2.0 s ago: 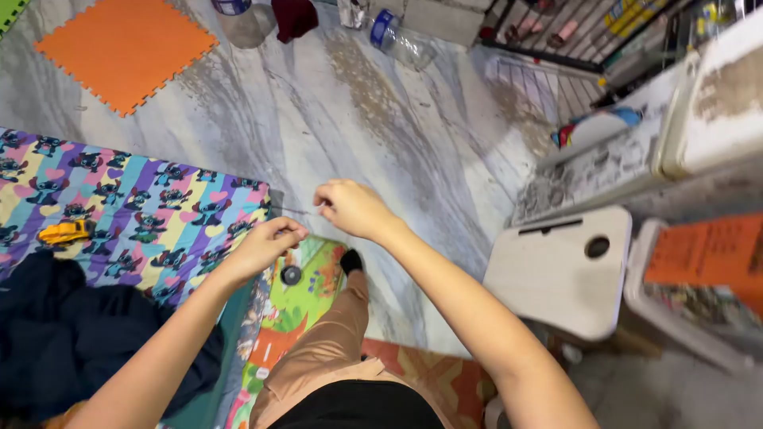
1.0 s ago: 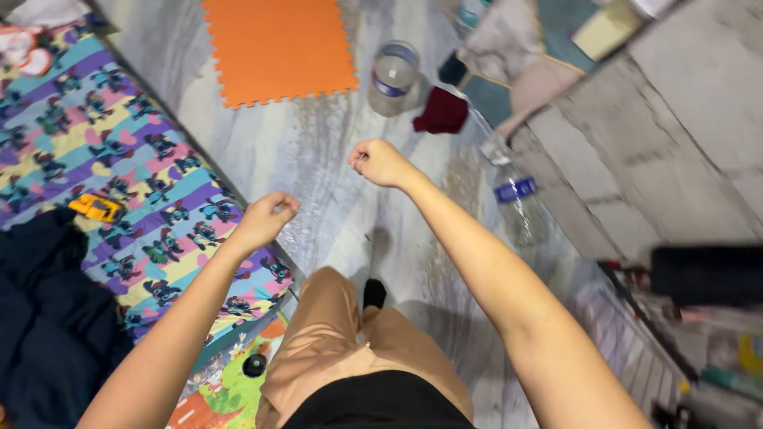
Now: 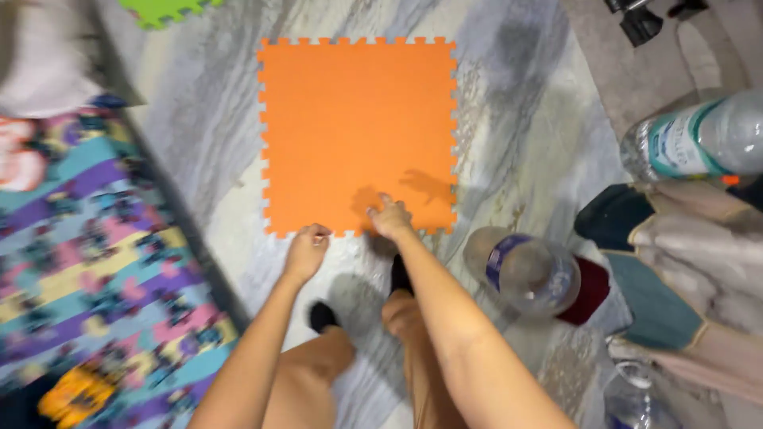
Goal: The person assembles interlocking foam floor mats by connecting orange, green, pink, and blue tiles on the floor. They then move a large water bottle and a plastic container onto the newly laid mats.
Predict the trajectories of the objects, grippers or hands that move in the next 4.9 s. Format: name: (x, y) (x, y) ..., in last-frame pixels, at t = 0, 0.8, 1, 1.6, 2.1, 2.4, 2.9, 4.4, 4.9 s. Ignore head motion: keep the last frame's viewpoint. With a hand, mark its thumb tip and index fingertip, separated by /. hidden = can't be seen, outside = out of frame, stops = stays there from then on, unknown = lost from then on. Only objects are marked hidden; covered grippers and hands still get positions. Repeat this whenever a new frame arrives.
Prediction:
orange foam mat tile: (359, 136) (341, 127) (303, 124) (242, 114) (237, 112) (231, 104) stops
green foam mat tile: (167, 10) (167, 10) (167, 10) (167, 10) (167, 10) (167, 10) (167, 10) outside outside
left hand: (327, 237)/(328, 232) (266, 134)/(250, 126) (218, 139)/(207, 140) (216, 144)/(200, 138) (228, 124)/(219, 118) (211, 32)/(201, 12) outside outside outside
right hand: (368, 209)/(383, 192) (331, 148)/(353, 133) (297, 145)/(315, 124) (292, 126)/(303, 103) (294, 137)/(298, 107) (239, 66)/(233, 33) outside (250, 9)/outside outside/(255, 1)

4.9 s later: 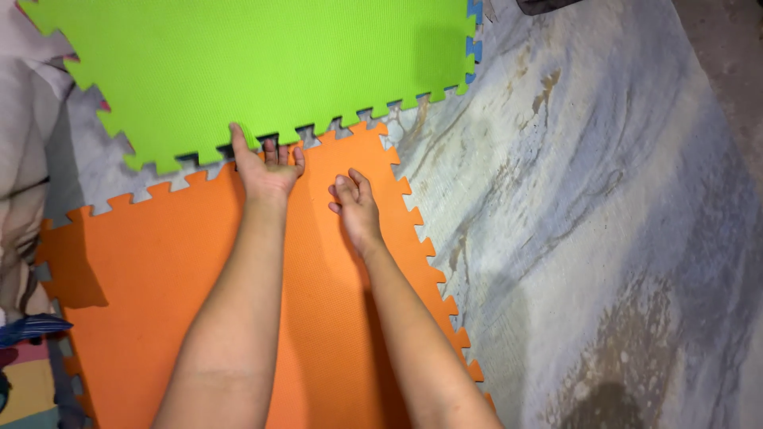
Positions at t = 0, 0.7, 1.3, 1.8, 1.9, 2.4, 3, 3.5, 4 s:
green foam mat tile: (262, 60) (464, 185) (708, 353) (748, 380) (759, 394) outside outside outside outside
left hand: (230, 122)/(260, 136) (331, 307)/(322, 297) (495, 288)/(456, 254) (489, 250)/(462, 223) (490, 247)/(476, 230) (461, 263)/(452, 257) (463, 272)/(441, 253) (471, 322)/(456, 276) (467, 305)/(459, 267)
right hand: (340, 178)/(347, 170) (481, 276)/(494, 269) outside/(486, 360) (509, 391)/(508, 347) (519, 392)/(505, 349) (511, 419)/(505, 401) (502, 417)/(491, 396) outside/(491, 401) (475, 404)/(477, 367)

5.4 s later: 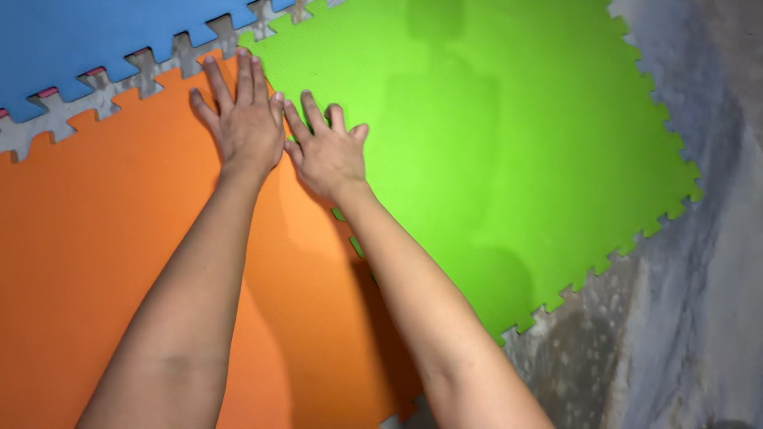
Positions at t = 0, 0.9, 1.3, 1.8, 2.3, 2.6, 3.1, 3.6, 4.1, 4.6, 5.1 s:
blue foam mat tile: (107, 36) (107, 36) (107, 36) outside outside outside (458, 98) (548, 35) hidden (399, 179) (435, 225)
pink foam mat tile: (50, 92) (50, 92) (50, 92) hidden hidden outside (234, 59) (399, 389) hidden outside outside
right hand: (290, 147)/(287, 104) (178, 189)/(135, 112) unknown

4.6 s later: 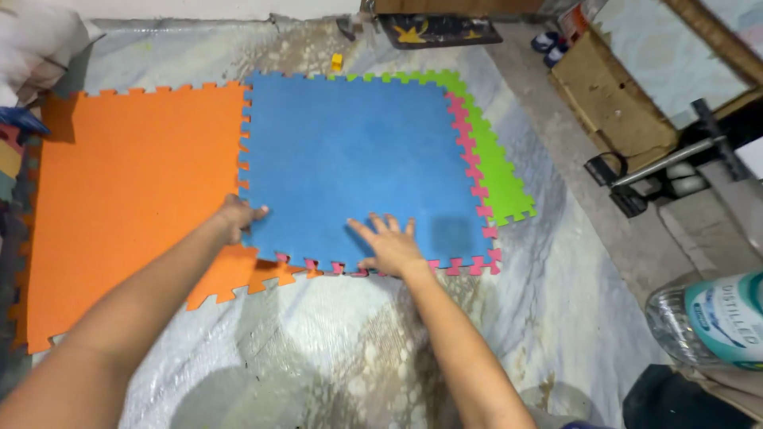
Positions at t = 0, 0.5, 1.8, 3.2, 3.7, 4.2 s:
blue foam mat tile: (358, 167) (368, 185) outside outside outside outside
pink foam mat tile: (471, 173) (337, 285) stops
left hand: (268, 206)/(259, 204) (285, 215)/(265, 201) outside (187, 375)/(174, 350) outside/(18, 423) (61, 415)/(8, 402)
right hand: (362, 270)/(351, 222) (281, 280)/(282, 244) (235, 399)/(239, 357) (236, 383)/(227, 362) outside outside

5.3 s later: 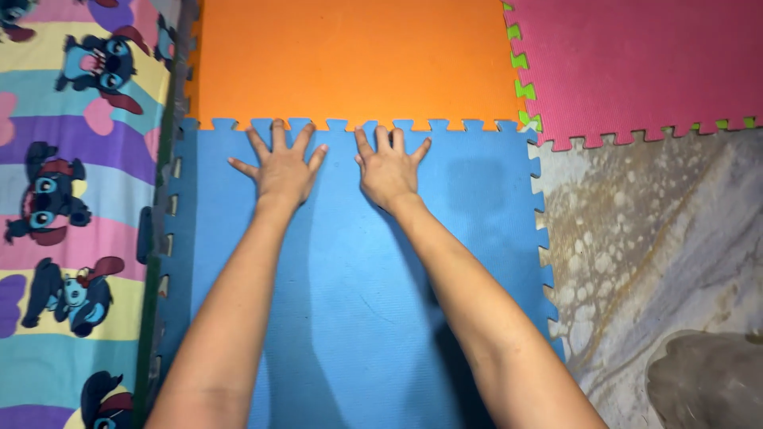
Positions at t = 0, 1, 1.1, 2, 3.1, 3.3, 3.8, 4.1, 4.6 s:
blue foam mat tile: (358, 280) (360, 276) (354, 272) (356, 277) (373, 275) (367, 278) (355, 264) stops
left hand: (325, 150)/(310, 124) (319, 154)/(302, 123) (318, 155)/(299, 119) (289, 149)/(248, 120) (239, 142)/(198, 123) (241, 143)/(202, 122) (390, 199)/(376, 158) (472, 173)/(455, 139) (460, 140)/(450, 114)
right hand: (358, 159)/(359, 130) (325, 150)/(329, 120) (323, 150)/(328, 122) (341, 152)/(390, 112) (258, 162)/(253, 123) (264, 161)/(257, 127) (429, 257)/(401, 215) (512, 182)/(520, 145) (504, 160)/(516, 124)

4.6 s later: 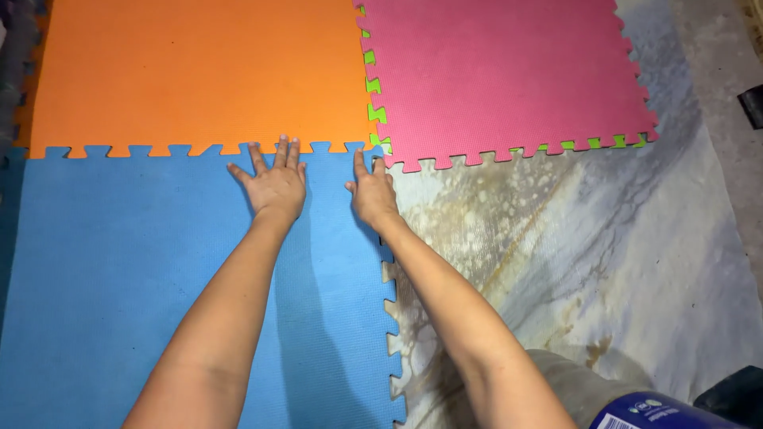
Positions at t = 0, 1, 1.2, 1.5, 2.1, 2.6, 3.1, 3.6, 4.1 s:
pink foam mat tile: (507, 72) (498, 67) (497, 76) (449, 105) (444, 174) stops
large clear water bottle with blue label: (632, 408) (632, 408) (632, 408) (632, 408) outside outside outside outside outside
left hand: (301, 166)/(294, 140) (367, 166)/(357, 141) (373, 172)/(357, 144) (239, 136)/(254, 136) (459, 361)/(484, 343) outside outside outside (465, 378)/(443, 364)
right hand: (346, 185)/(358, 149) (410, 165)/(422, 131) (435, 153)/(436, 132) (396, 214)/(394, 188) outside outside unknown

